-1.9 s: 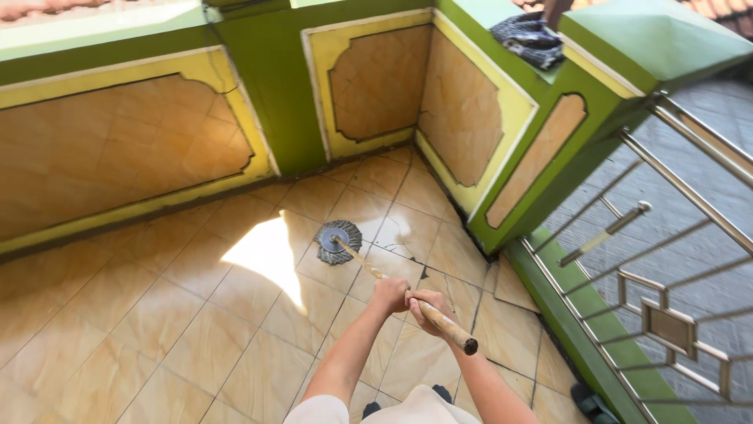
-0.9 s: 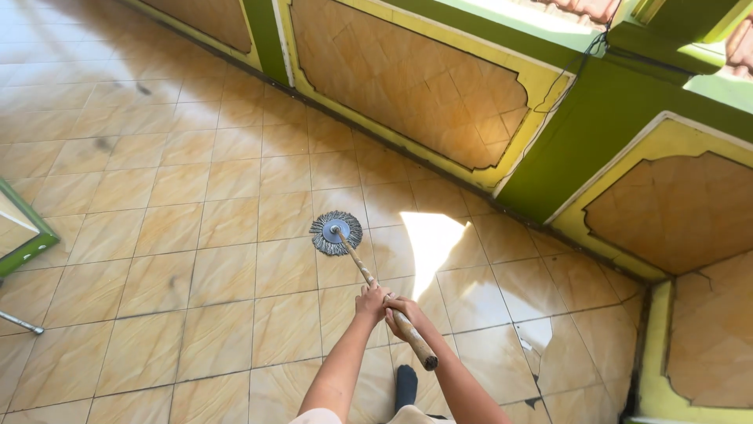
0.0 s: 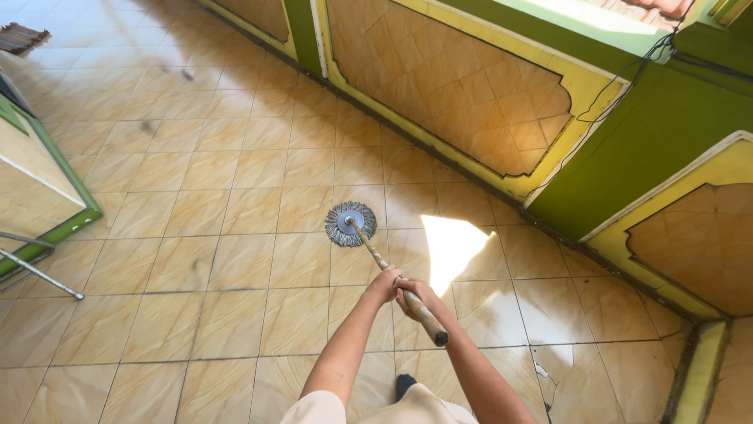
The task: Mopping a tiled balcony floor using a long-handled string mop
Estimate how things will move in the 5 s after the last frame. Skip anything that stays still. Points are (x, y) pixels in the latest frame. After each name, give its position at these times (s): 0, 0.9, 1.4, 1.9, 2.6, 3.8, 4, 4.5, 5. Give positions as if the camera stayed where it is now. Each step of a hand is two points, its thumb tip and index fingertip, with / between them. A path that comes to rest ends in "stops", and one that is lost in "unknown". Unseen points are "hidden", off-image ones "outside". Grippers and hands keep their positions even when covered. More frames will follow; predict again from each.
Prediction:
long-handled string mop with round blue head: (375, 254) (391, 249) (387, 250) (400, 256) (412, 248) (413, 229) (436, 241) (456, 229) (471, 235)
left hand: (401, 281)/(403, 283) (426, 291)/(423, 287) (419, 283)/(412, 289) (429, 294)/(431, 294) (440, 285)/(440, 290) (450, 281)/(446, 287) (469, 292)/(463, 295) (488, 287)/(484, 283) (481, 291)/(484, 292)
right hand: (395, 292)/(392, 292) (426, 293)/(419, 295) (416, 296)/(420, 301) (435, 296)/(433, 303) (451, 286)/(450, 295) (449, 276)/(445, 270) (469, 284)/(463, 292) (488, 285)/(482, 289) (481, 291)/(475, 291)

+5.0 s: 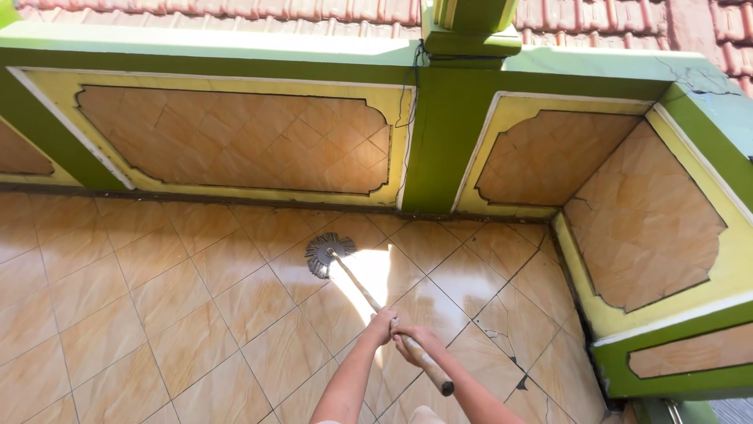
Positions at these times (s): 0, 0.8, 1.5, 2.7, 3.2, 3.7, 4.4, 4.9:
long-handled string mop with round blue head: (360, 287) (360, 291) (364, 308) (327, 308) (295, 310) (267, 301) (265, 307) (256, 327)
left hand: (398, 327)/(400, 325) (395, 330)/(394, 330) (402, 347)/(402, 349) (380, 331)/(376, 330) (343, 332)/(339, 330) (316, 316)/(314, 315) (318, 316)/(314, 315) (320, 326)/(312, 324)
right hand: (396, 337)/(392, 340) (399, 340)/(396, 345) (411, 360)/(410, 364) (387, 337)/(380, 343) (338, 340)/(332, 344) (307, 322)/(304, 330) (317, 322)/(310, 327) (319, 329)/(312, 334)

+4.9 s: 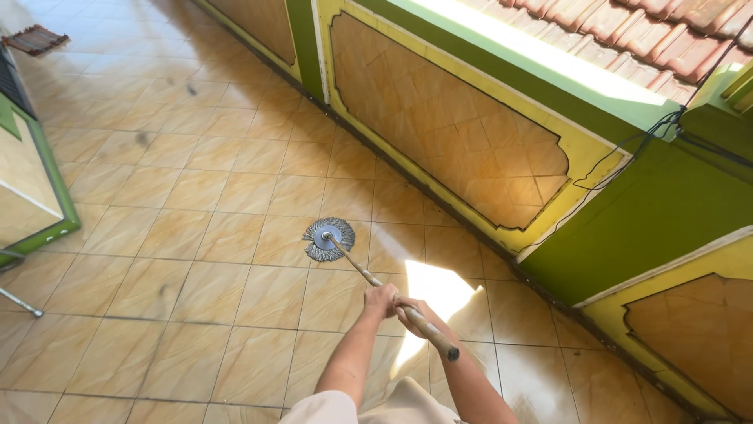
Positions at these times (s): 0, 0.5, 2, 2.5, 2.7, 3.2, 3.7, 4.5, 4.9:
long-handled string mop with round blue head: (356, 266) (340, 277) (291, 276) (276, 262) (273, 257) (259, 233) (254, 207) (240, 177) (221, 160)
left hand: (399, 305)/(394, 299) (381, 305)/(378, 300) (337, 294)/(337, 301) (322, 281)/(323, 290) (323, 275)/(321, 285) (304, 248)/(303, 257) (295, 222)/(296, 230) (283, 193)/(285, 199) (261, 177)/(264, 183)
right hand: (399, 307)/(391, 307) (379, 310)/(376, 313) (332, 309)/(334, 311) (309, 295)/(316, 297) (308, 288)/(312, 292) (297, 262)/(295, 263) (292, 229)/(288, 231) (274, 189)/(272, 192) (250, 174)/(249, 176)

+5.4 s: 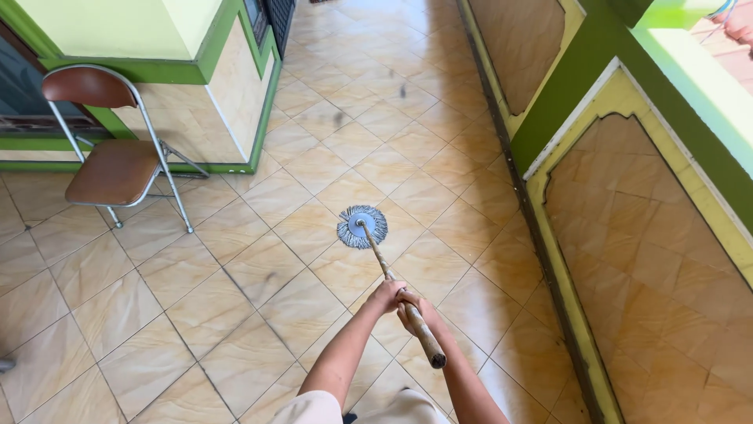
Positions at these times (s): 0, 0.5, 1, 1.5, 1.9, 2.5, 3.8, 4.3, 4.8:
long-handled string mop with round blue head: (379, 256) (401, 242) (450, 242) (490, 250) (474, 242) (360, 222) (291, 260) (369, 234) (443, 239)
left hand: (403, 294)/(408, 294) (437, 269)/(432, 278) (466, 284)/(466, 287) (490, 300)/(488, 302) (473, 288)/(470, 290) (384, 260)/(384, 260) (356, 260)/(352, 265) (416, 265)/(418, 267) (486, 280)/(474, 284)
right hand: (399, 305)/(395, 303) (432, 282)/(430, 283) (461, 286)/(458, 284) (490, 294)/(486, 298) (470, 285)/(467, 286) (379, 265)/(376, 266) (350, 272)/(343, 270) (417, 267)/(410, 267) (477, 283)/(472, 284)

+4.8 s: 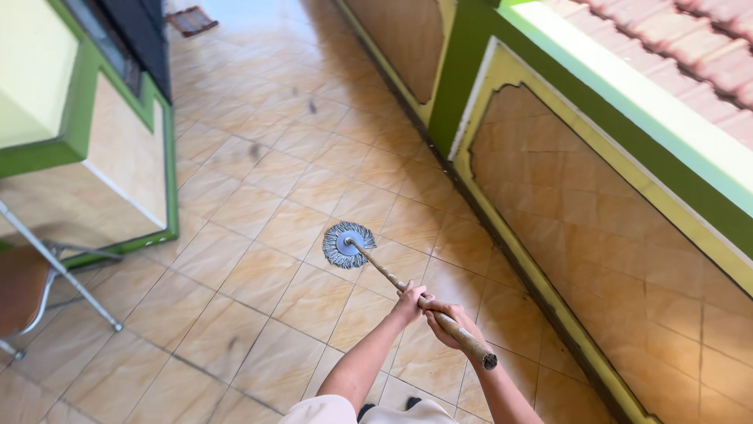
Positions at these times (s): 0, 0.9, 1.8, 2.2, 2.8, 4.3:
long-handled string mop with round blue head: (381, 270) (399, 251) (451, 259) (458, 249) (461, 246) (424, 285)
left hand: (435, 294)/(425, 301) (432, 288)/(422, 289) (482, 302)/(471, 306) (469, 294)/(463, 298) (473, 290)/(472, 291) (459, 334)/(453, 337)
right hand: (426, 312)/(422, 314) (415, 300)/(411, 300) (479, 303)/(471, 301) (470, 299)/(465, 300) (472, 293)/(466, 287) (470, 341)/(471, 350)

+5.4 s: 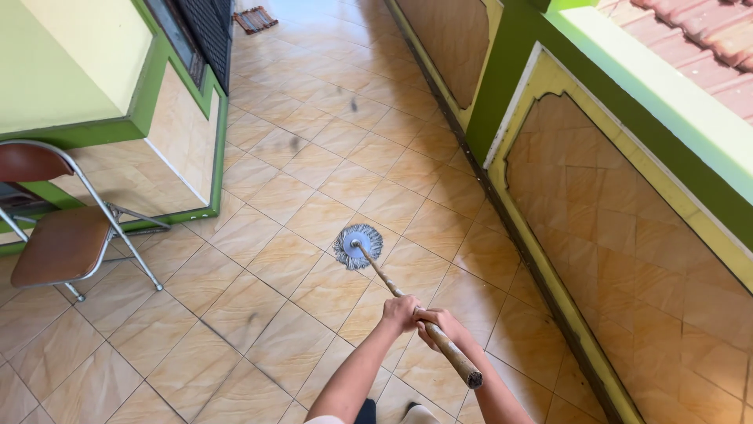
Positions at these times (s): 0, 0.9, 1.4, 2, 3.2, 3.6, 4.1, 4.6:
long-handled string mop with round blue head: (381, 274) (327, 263) (304, 257) (283, 251) (283, 270) (256, 285) (193, 315) (130, 346)
left hand: (420, 311)/(418, 314) (383, 283)/(375, 294) (362, 284)/(360, 289) (336, 275)/(335, 278) (336, 274)/(336, 279) (315, 284)/(315, 290) (262, 312)/(259, 315) (202, 333)/(204, 337)
right hand: (420, 323)/(422, 327) (369, 296)/(371, 303) (350, 288)/(350, 293) (328, 276)/(329, 279) (334, 272)/(341, 276) (316, 285)/(317, 290) (254, 315)/(254, 320) (185, 339)/(187, 343)

